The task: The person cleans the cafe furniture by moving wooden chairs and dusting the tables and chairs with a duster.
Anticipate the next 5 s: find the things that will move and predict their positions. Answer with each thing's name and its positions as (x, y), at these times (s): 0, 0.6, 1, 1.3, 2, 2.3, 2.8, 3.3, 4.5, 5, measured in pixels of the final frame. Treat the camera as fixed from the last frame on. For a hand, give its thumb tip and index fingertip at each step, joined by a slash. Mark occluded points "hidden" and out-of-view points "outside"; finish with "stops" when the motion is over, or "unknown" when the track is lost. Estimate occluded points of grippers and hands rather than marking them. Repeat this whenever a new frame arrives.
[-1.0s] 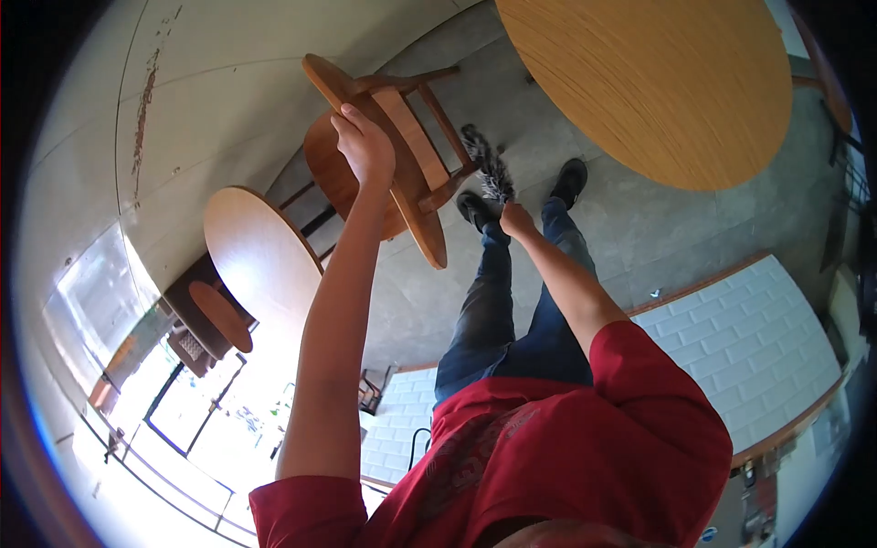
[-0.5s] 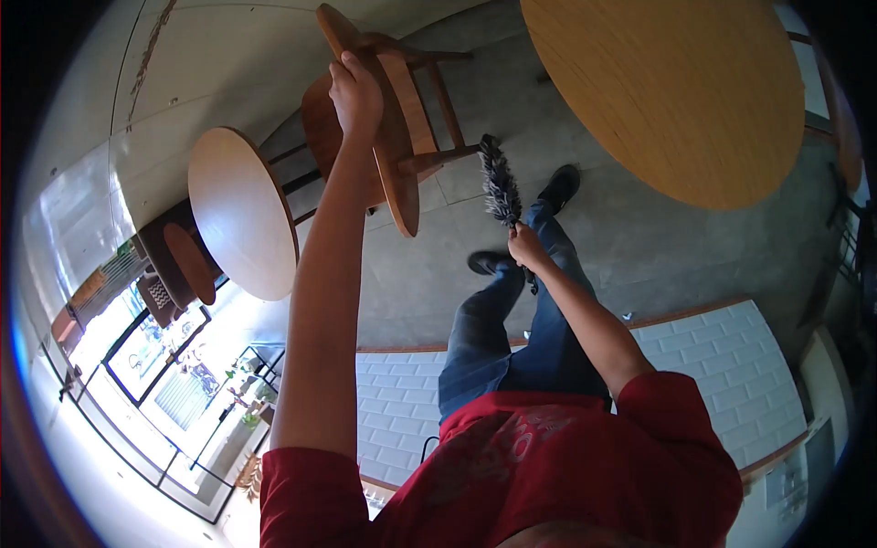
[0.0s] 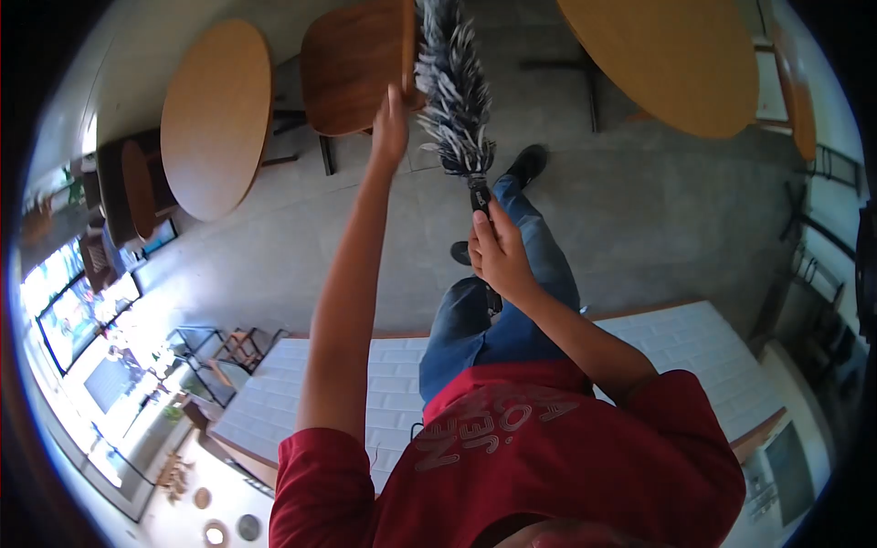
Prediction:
grey and white fluffy duster with black handle: (458, 110) (422, 207) (374, 139) (374, 130) (410, 125) (430, 125) (459, 140) (356, 349) (240, 388) (232, 334)
left hand: (396, 87)/(402, 88) (395, 245)/(421, 228) (429, 185)/(446, 170) (438, 181)/(452, 167) (447, 179)/(464, 168) (458, 192)/(473, 185) (461, 227)/(475, 223) (359, 360)/(377, 348) (235, 374)/(238, 371) (239, 332)/(245, 332)
right hand: (476, 217)/(469, 194) (481, 208)/(495, 200) (423, 133)/(438, 125) (421, 129)/(436, 121) (459, 118)/(475, 111) (481, 113)/(497, 105) (498, 136)/(513, 130) (412, 340)/(433, 324) (259, 375)/(263, 360) (263, 360)/(273, 363)

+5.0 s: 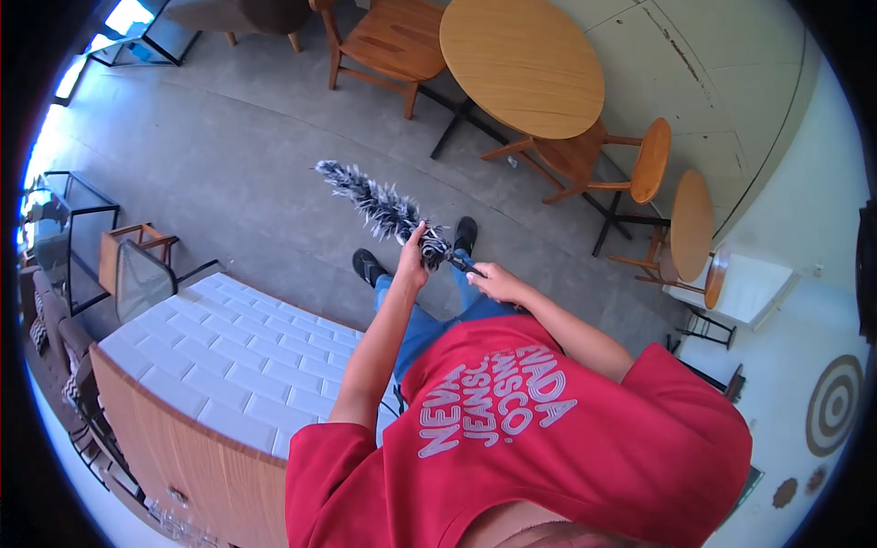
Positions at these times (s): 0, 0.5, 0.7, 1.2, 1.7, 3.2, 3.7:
grey and white fluffy duster with black handle: (391, 215) (470, 158) (497, 133) (506, 119) (509, 129) (496, 197) (441, 254)
left hand: (423, 222)/(432, 228) (484, 209)/(486, 200) (496, 215)/(500, 207) (492, 197)/(491, 191) (490, 194)/(491, 193) (406, 276)/(404, 277) (353, 242)/(340, 240)
right hand: (468, 275)/(476, 285) (492, 195)/(491, 207) (506, 162)/(503, 169) (506, 140)/(504, 144) (508, 155)/(504, 161) (488, 230)/(486, 241) (506, 301)/(513, 299)

